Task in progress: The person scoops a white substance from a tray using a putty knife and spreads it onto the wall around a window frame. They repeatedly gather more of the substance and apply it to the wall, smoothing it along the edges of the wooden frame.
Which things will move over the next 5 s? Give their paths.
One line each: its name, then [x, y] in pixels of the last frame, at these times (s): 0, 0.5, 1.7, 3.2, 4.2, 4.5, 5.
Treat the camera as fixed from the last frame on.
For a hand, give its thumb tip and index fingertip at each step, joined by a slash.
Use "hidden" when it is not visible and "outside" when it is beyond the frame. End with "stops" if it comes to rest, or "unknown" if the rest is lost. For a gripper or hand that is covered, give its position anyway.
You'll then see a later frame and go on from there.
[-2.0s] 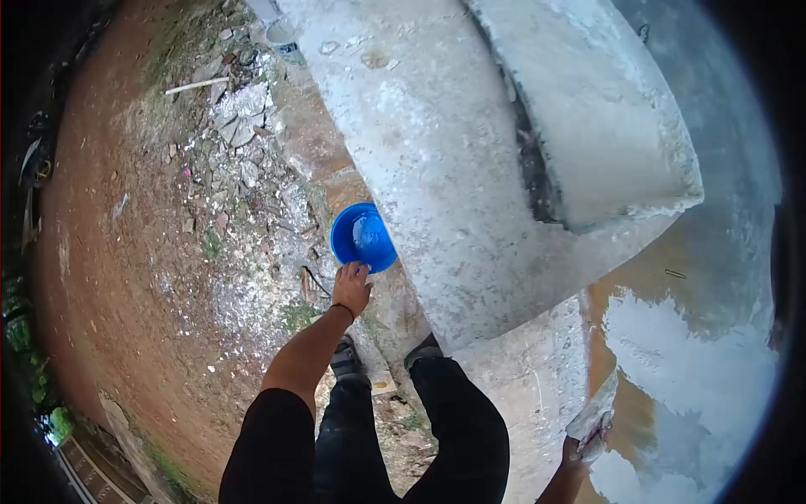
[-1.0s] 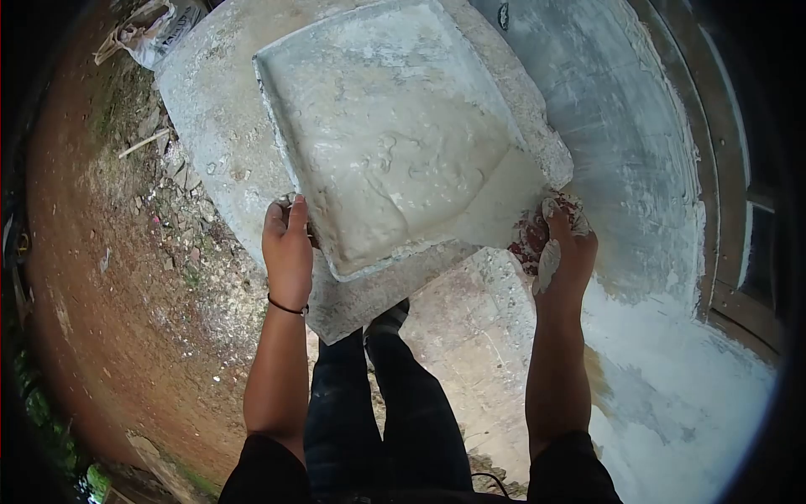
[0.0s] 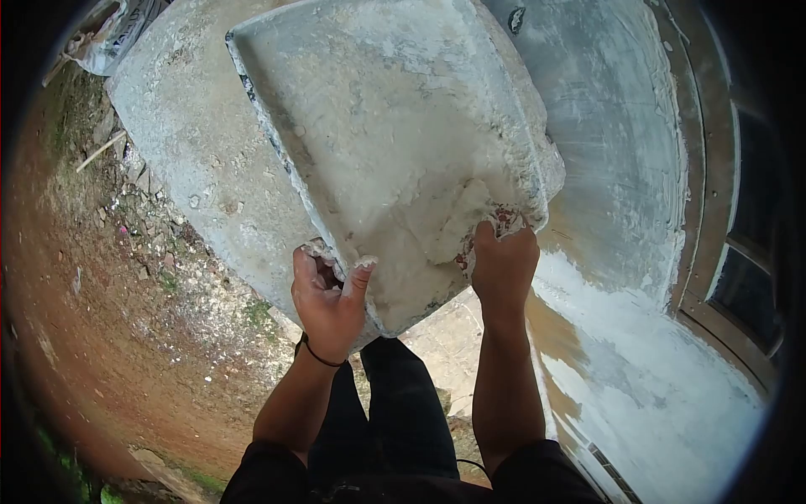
putty knife with red handle: [474, 229] [473, 236] [412, 240] [492, 236] [667, 468] [693, 428] [715, 425]
rectangular plaster tray: [390, 151] [392, 151] [389, 153] [407, 137] stops
left hand: [369, 258]/[331, 263] [381, 264]/[338, 267] [313, 248]/[321, 242] [301, 276]/[298, 257] outside [677, 462]/[672, 460] [704, 449]/[705, 443]
right hand: [488, 227]/[492, 221] [491, 222]/[488, 224] [446, 257]/[432, 247] [533, 228]/[519, 201] [662, 477]/[667, 467] [684, 442]/[689, 425] [705, 438]/[709, 422]

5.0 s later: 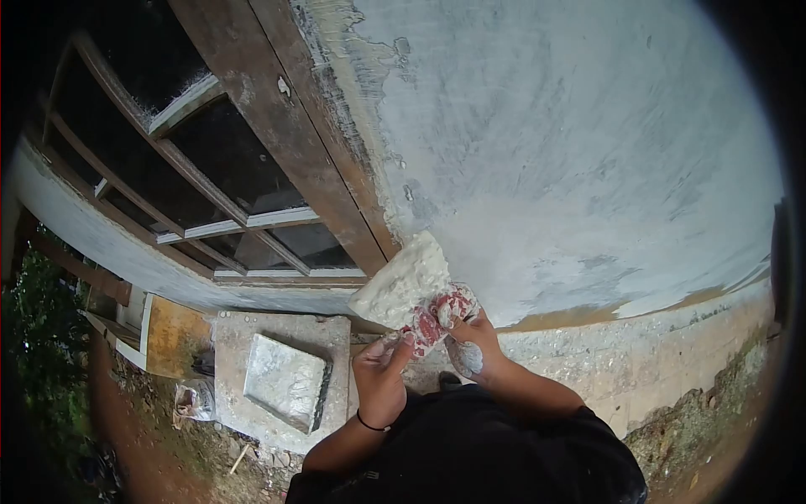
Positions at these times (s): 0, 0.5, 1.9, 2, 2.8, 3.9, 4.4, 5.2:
putty knife with red handle: [416, 297] [401, 287] [419, 197] [416, 199] [419, 211] [426, 225] [424, 219] [425, 232]
left hand: [410, 340]/[412, 332] [387, 323]/[388, 319] [309, 305]/[340, 308] [311, 305]/[339, 307] [320, 303]/[338, 313] [315, 307]/[339, 315] [314, 314]/[339, 321] [313, 316]/[338, 321]
right hand: [445, 311]/[439, 292] [440, 340]/[437, 319] [452, 216]/[460, 198] [451, 215]/[453, 199] [448, 226]/[454, 211] [449, 239]/[463, 224] [450, 235]/[464, 220] [447, 249]/[460, 236]

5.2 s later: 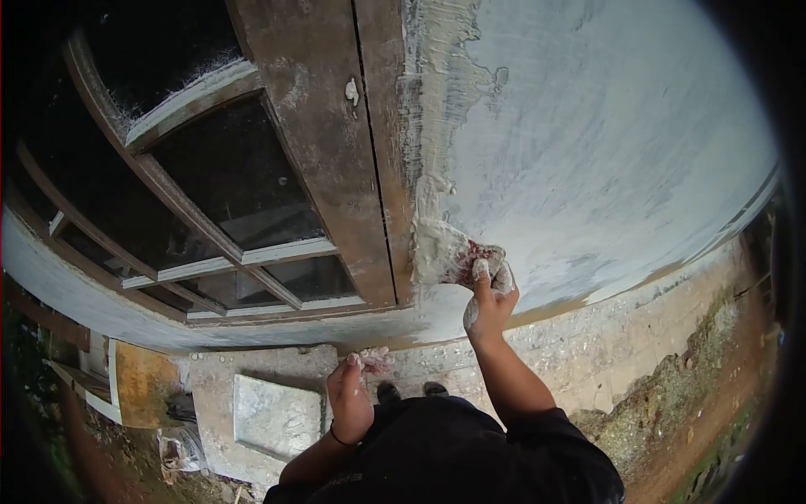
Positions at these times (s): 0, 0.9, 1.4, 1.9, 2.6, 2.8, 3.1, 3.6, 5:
putty knife with red handle: [451, 255] [448, 252] [446, 254] [457, 252] [452, 248] [461, 238] [461, 243] [466, 244] [458, 269]
left hand: [349, 359]/[374, 359] [331, 366]/[355, 367] [334, 360]/[360, 363] [321, 361]/[349, 360] [327, 358]/[354, 352] [328, 357]/[355, 349] [335, 354]/[361, 348] [335, 353]/[362, 347] [340, 364]/[361, 359]
right hand: [477, 270]/[485, 256] [475, 280]/[481, 265] [465, 285]/[475, 269] [475, 286]/[480, 275] [474, 279]/[480, 267] [480, 272]/[484, 260] [482, 276]/[488, 264] [487, 278]/[495, 263] [474, 298]/[482, 287]

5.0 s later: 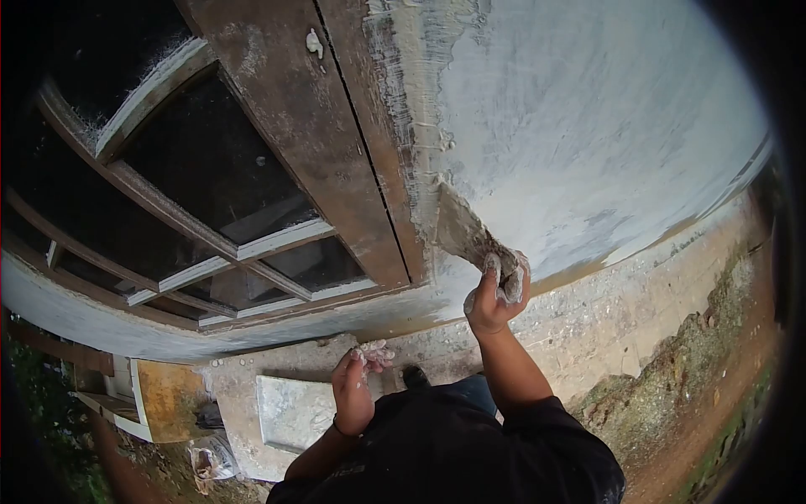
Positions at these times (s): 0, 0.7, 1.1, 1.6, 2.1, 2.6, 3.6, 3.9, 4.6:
putty knife with red handle: [470, 234] [477, 229] [501, 206] [492, 192] [468, 207] [472, 206] [457, 242] [451, 242] [464, 245]
left hand: [353, 354]/[376, 346] [347, 355]/[371, 346] [345, 358]/[370, 350] [346, 361]/[367, 355] [342, 362]/[363, 357] [339, 361]/[364, 351] [346, 358]/[369, 351] [347, 356]/[370, 350] [358, 347]/[381, 346]
right hand: [491, 266]/[499, 252] [505, 263]/[517, 244] [536, 231]/[542, 212] [529, 212]/[533, 193] [504, 228]/[508, 210] [505, 236]/[515, 215] [483, 267]/[492, 253] [479, 262]/[482, 250] [490, 264]/[494, 252]

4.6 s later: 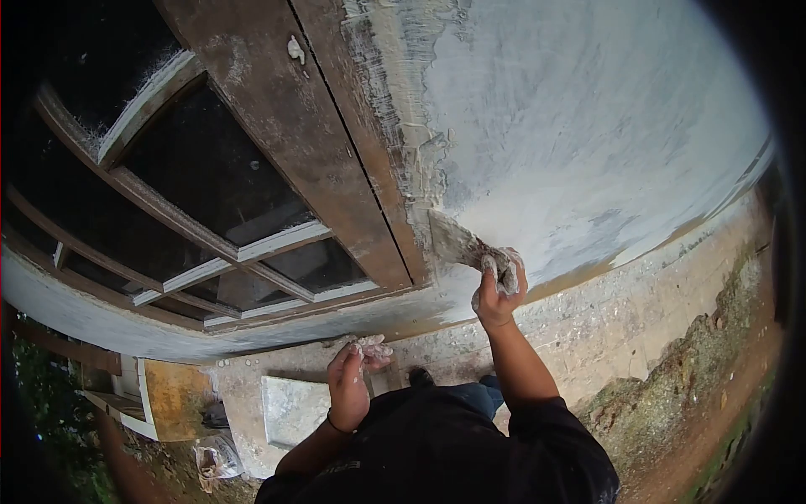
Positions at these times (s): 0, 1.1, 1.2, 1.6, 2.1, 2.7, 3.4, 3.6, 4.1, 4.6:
left hand: [355, 348]/[378, 347] [354, 353]/[378, 347] [357, 353]/[379, 348] [358, 354]/[380, 349] [361, 354]/[383, 350] [364, 354]/[386, 353] [356, 358]/[378, 353] [355, 358]/[378, 353] [348, 362]/[370, 355] [344, 362]/[367, 354]
right hand: [489, 266]/[493, 254] [477, 282]/[484, 271] [470, 278]/[479, 267] [479, 281]/[484, 270] [486, 272]/[495, 259] [476, 269]/[487, 253] [484, 269]/[500, 254] [476, 273]/[492, 257] [479, 269]/[495, 255] [480, 261]/[506, 249]

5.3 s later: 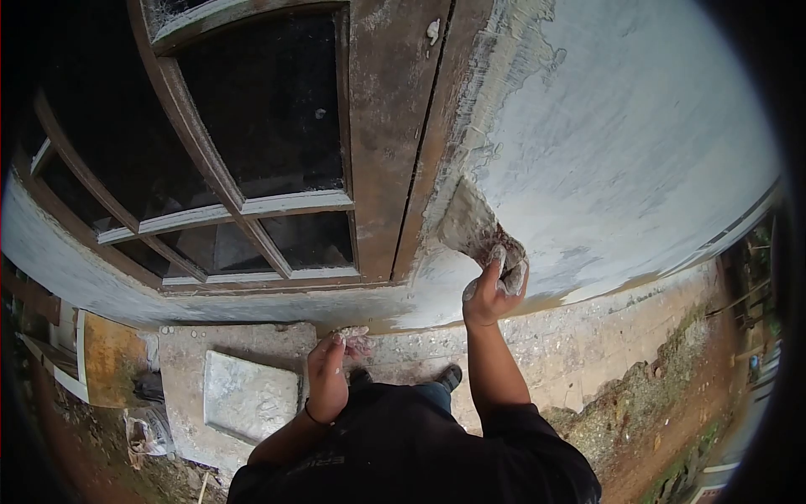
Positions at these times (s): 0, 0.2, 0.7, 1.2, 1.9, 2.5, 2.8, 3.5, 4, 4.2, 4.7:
putty knife with red handle: [476, 228] [473, 230] [476, 220] [480, 216] [484, 212] [479, 220] [483, 218] [462, 229] [460, 244] [462, 241] [455, 248]
left hand: [335, 339]/[356, 334] [337, 340]/[359, 335] [331, 338]/[355, 332] [325, 338]/[349, 331] [322, 337]/[347, 330] [323, 337]/[348, 331] [323, 336]/[348, 330] [324, 335]/[349, 329] [337, 331]/[359, 327] [347, 324]/[367, 326] [368, 319]/[386, 317]
right hand: [492, 260]/[499, 249] [492, 261]/[503, 250] [494, 257]/[505, 248] [499, 249]/[517, 235] [498, 245]/[521, 234] [493, 251]/[521, 238] [499, 250]/[518, 236] [481, 260]/[506, 248] [478, 269]/[488, 255] [477, 267]/[492, 257] [469, 279]/[484, 265]

